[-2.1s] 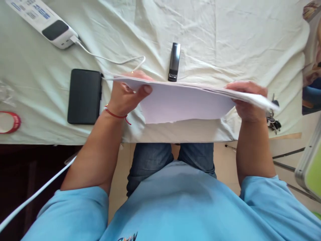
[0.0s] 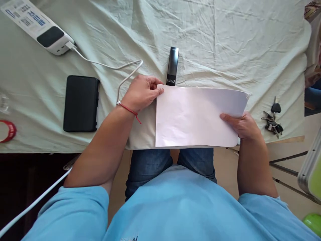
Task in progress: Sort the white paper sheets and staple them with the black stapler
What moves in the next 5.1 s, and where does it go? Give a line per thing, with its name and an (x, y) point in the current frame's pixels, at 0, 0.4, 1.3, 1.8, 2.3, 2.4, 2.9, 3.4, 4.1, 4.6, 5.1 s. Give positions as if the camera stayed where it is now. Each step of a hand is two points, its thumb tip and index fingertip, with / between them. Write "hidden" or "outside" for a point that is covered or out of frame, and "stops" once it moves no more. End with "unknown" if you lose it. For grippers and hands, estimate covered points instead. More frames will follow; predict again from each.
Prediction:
stack of white paper sheets: (200, 117) (204, 111) (205, 112) (205, 111) (206, 118) (206, 119) (204, 115) (196, 114) stops
right hand: (218, 115)/(222, 113) (222, 109)/(226, 109) (229, 90)/(234, 96) (230, 89)/(233, 94) (233, 90)/(231, 93) (232, 90)/(232, 93) (232, 89)/(233, 90) (225, 96)/(234, 103) (226, 93)/(229, 95) stops

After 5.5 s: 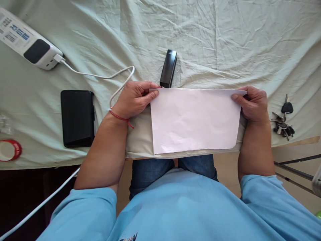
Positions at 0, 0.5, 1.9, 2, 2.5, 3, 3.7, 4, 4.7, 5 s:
stack of white paper sheets: (196, 120) (196, 120) (196, 119) (196, 119) (196, 120) (196, 120) (196, 120) (195, 120) (202, 124) (201, 126)
left hand: (159, 94)/(161, 93) (160, 94)/(161, 94) (160, 94)/(160, 93) (161, 94)/(161, 94) (160, 94)/(160, 94) (160, 95)/(161, 94) (160, 94)/(159, 92) (160, 93)/(161, 92) (162, 73)/(156, 70) (171, 80)/(160, 82)
right hand: (230, 96)/(232, 96) (231, 97)/(232, 96) (231, 96)/(233, 96) (230, 96)/(233, 96) (229, 97)/(233, 97) (229, 96)/(234, 96) (228, 95)/(234, 96) (228, 100)/(232, 100) (233, 126)/(234, 127) (232, 127)/(232, 128)

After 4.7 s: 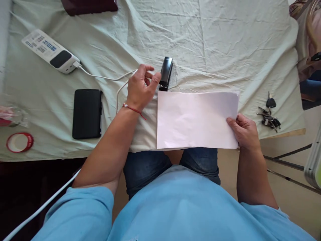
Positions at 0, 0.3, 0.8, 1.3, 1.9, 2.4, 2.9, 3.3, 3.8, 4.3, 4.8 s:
stack of white paper sheets: (197, 120) (197, 121) (192, 139) (186, 124) (188, 109) (188, 107) (188, 108) (190, 109) (190, 106) (191, 106) (189, 112)
black stapler: (166, 74) (165, 76) (159, 95) stops
left hand: (161, 75)/(156, 74) (169, 82)/(160, 84) (153, 118)/(141, 110) (146, 134)/(143, 142) (150, 131)/(148, 133) (152, 131)/(146, 139) (151, 132)/(145, 142) (152, 134)/(147, 141) (154, 138)/(153, 135) (149, 133)/(147, 138) (152, 127)/(148, 133)
right hand: (224, 119)/(226, 120) (223, 120)/(225, 122) (220, 131)/(220, 133) (220, 121)/(222, 127) (222, 112)/(227, 124) (225, 113)/(229, 124) (226, 113)/(230, 124) (227, 113)/(230, 124) (227, 112)/(230, 124) (229, 113)/(228, 121) (225, 115)/(228, 122)

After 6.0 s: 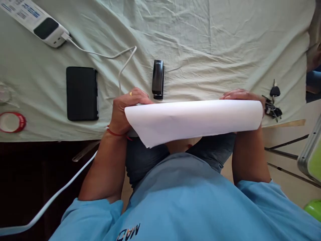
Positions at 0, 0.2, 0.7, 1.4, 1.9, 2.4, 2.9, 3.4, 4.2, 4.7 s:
stack of white paper sheets: (193, 119) (193, 127) (186, 122) (182, 95) (191, 126) (190, 128) (192, 127) (191, 123) (191, 118) (191, 119)
left hand: (156, 106)/(154, 108) (156, 110)/(155, 106) (155, 112)/(155, 105) (157, 95)/(154, 100) (157, 107)/(153, 110) (156, 102)/(158, 106) (158, 102)/(160, 103) (154, 96)/(155, 99) (157, 97)/(154, 104) (153, 92)/(146, 106)
right hand: (240, 108)/(224, 102) (226, 106)/(219, 101) (216, 101)/(214, 102) (220, 90)/(217, 97) (217, 107)/(221, 115) (215, 105)/(220, 113) (217, 99)/(221, 106) (214, 93)/(220, 103) (219, 87)/(226, 100) (217, 87)/(226, 99)

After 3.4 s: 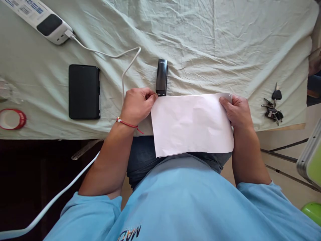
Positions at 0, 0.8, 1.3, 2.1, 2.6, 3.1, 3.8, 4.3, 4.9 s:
stack of white paper sheets: (193, 125) (193, 119) (193, 120) (193, 122) (196, 115) (196, 112) (198, 114) (198, 115) (193, 118)
black stapler: (161, 78) (161, 78) (161, 78) (161, 78) (161, 78) (161, 78) (164, 75) (163, 69) (161, 67)
left hand: (156, 96)/(157, 99) (159, 97)/(156, 104) (156, 92)/(149, 106) (157, 100)/(159, 102) (156, 93)/(158, 89) (153, 93)/(156, 79) (154, 99)/(160, 81) (166, 88)/(163, 73) (151, 103)/(140, 96)
right hand: (217, 95)/(223, 105) (222, 89)/(228, 102) (220, 88)/(229, 101) (222, 88)/(229, 101) (223, 82)/(231, 94) (227, 80)/(229, 92) (225, 94)/(229, 98) (226, 98)/(229, 104) (224, 98)/(226, 104)

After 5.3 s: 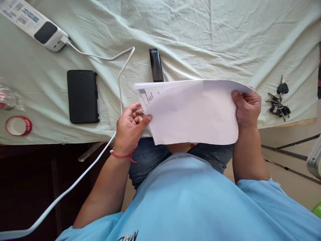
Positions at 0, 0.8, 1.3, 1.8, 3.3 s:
left hand: (153, 116)/(143, 109) (158, 120)/(153, 121) (159, 121)/(154, 122) (159, 122)/(153, 124) (153, 117)/(149, 113)
right hand: (232, 92)/(234, 96) (225, 98)/(224, 104) (230, 97)/(227, 103) (233, 96)/(232, 107) (233, 96)/(232, 107)

